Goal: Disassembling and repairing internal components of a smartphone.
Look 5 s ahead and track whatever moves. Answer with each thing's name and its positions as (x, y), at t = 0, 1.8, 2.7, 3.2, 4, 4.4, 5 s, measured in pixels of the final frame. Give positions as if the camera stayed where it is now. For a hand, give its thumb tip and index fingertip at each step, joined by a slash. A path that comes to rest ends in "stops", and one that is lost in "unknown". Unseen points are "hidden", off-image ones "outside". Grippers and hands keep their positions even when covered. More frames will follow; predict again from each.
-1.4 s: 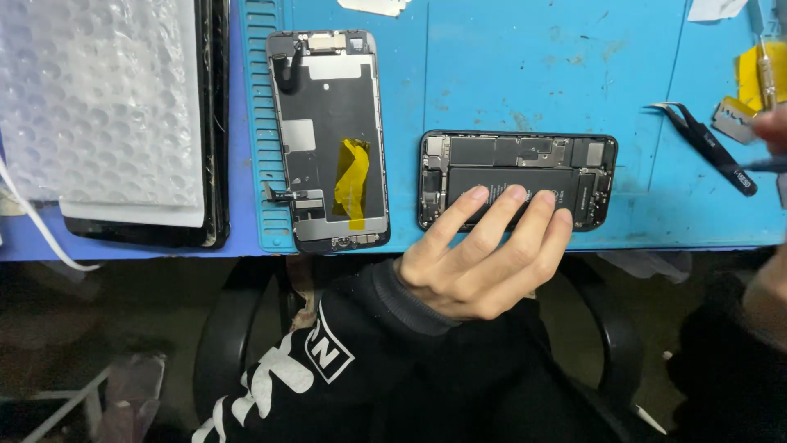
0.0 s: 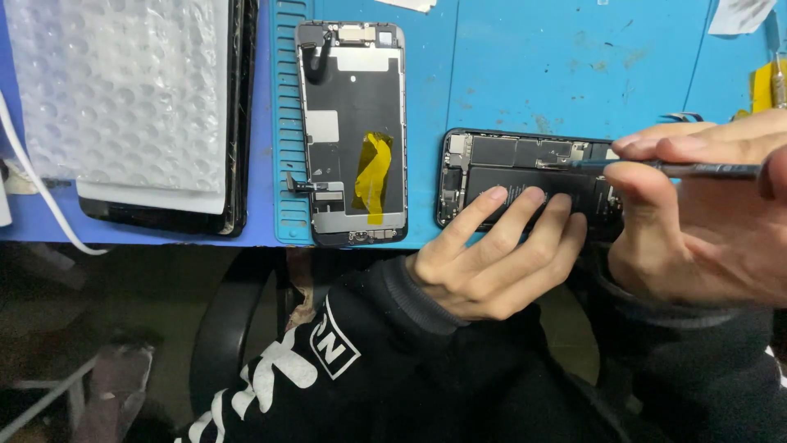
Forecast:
dark gray precision screwdriver: (689, 169) (667, 154) (766, 125) (656, 149) stops
black curved tweezers: (686, 119) (686, 119) (686, 119) (686, 119) (641, 179) (619, 176) (611, 177)
right hand: (632, 168)/(723, 135) (698, 168)/(753, 136) (733, 170)/(752, 124) (712, 171)/(734, 145) (637, 187)/(652, 173) (637, 193)/(642, 180) (624, 185)/(629, 177)

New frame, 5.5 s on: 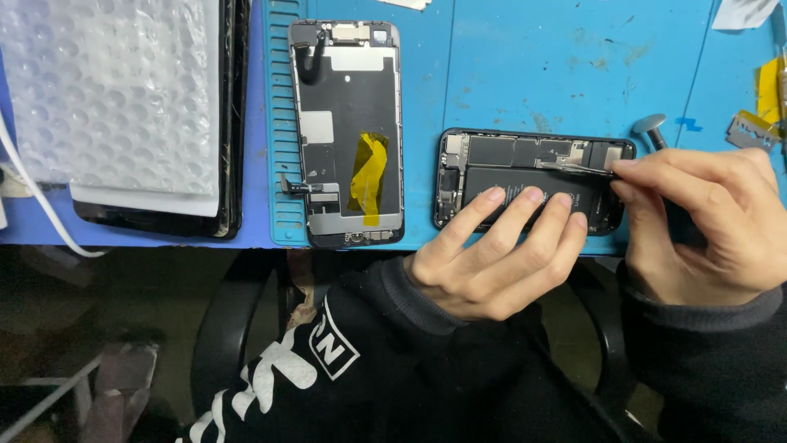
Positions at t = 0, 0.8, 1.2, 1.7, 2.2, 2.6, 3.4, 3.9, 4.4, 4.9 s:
black curved tweezers: (611, 174) (622, 170) (658, 78) (628, 13) (621, 10) (620, 13) (765, 115) (734, 151) (631, 199) (626, 199)
right hand: (627, 180)/(633, 174) (644, 180)/(644, 167) (688, 134)/(687, 111) (669, 55)/(656, 37) (666, 54)/(649, 37) (661, 54)/(649, 35) (774, 138)/(784, 108) (727, 170)/(744, 152) (634, 213)/(646, 191) (645, 209)/(637, 192)

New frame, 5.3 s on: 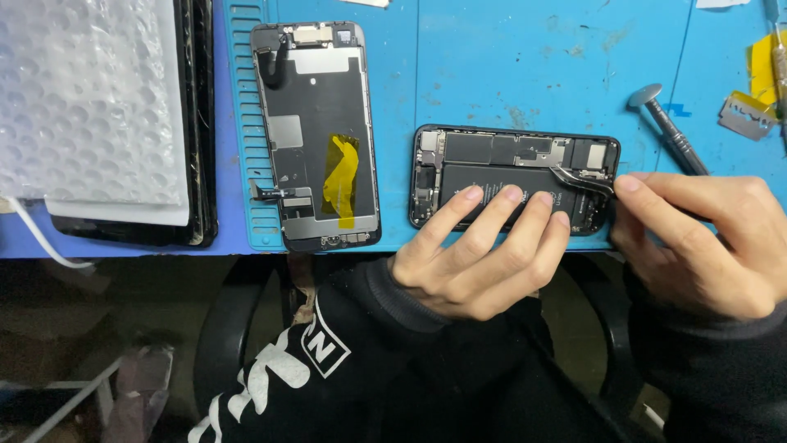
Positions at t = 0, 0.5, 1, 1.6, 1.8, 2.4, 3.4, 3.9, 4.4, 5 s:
black curved tweezers: (611, 190) (611, 189) (622, 183) (633, 187) (666, 158) (609, 43) (643, 2) (642, 9) (641, 16) (613, 43)
small L-shaped metal bracket: (545, 156) (546, 156) (550, 154) (563, 156) (590, 122) (530, 18) (536, 17) (532, 19) stops
right hand: (637, 197)/(620, 182) (643, 195)/(622, 183) (646, 197)/(627, 175) (656, 200)/(641, 182) (688, 179)/(688, 162) (683, 79)/(639, 62) (687, 58)/(667, 21) unknown

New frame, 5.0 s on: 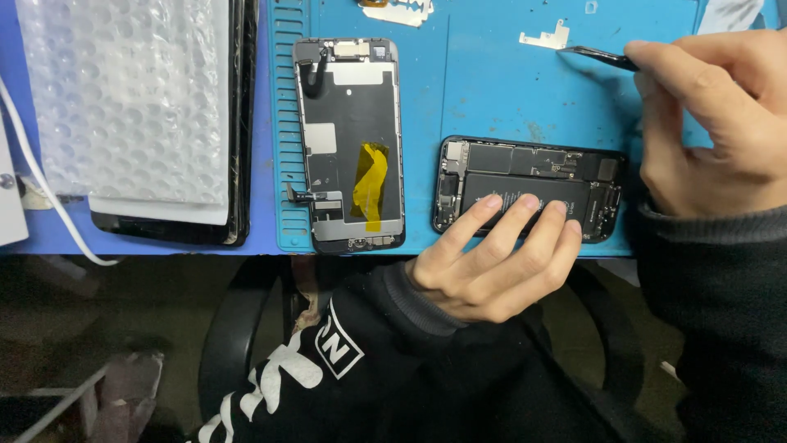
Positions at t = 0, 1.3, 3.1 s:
black curved tweezers: (626, 62) (722, 167) (722, 169)
right hand: (665, 92)/(641, 64) (742, 213)/(746, 189) (742, 193)/(729, 174)

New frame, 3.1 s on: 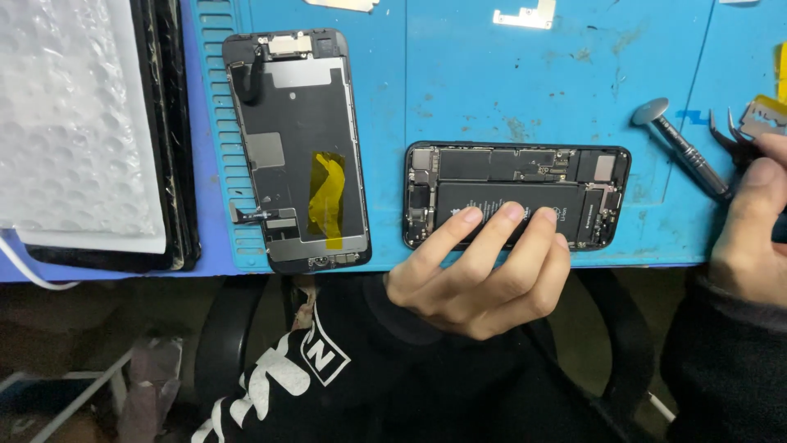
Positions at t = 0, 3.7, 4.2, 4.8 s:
dark gray precision screwdriver: (687, 153) (687, 153) (668, 174) (458, 188)
left hand: (538, 251)/(553, 245) (499, 295)/(523, 263) (493, 299)/(517, 271) (503, 279)/(524, 259)
right hand: (767, 180)/(753, 157) (725, 154)/(731, 131) (681, 142)/(690, 125) (677, 143)/(644, 140)

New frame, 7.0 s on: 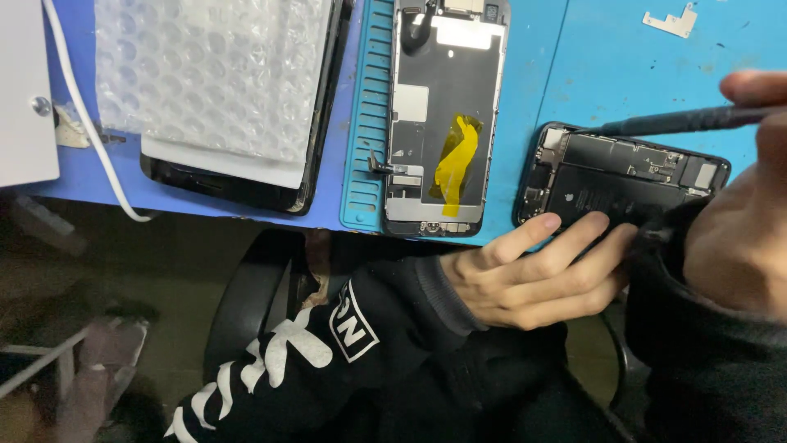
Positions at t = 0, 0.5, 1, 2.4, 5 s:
dark gray precision screwdriver: (689, 121) (689, 119) (691, 124) outside (753, 130)
left hand: (589, 277)/(604, 258) (585, 278)/(598, 261) (599, 281)/(603, 261) (612, 290)/(639, 256) (615, 291)/(647, 254)
right hand: (784, 157)/(737, 139) (776, 156)/(733, 103) (777, 154)/(746, 126) (779, 149)/outside outside

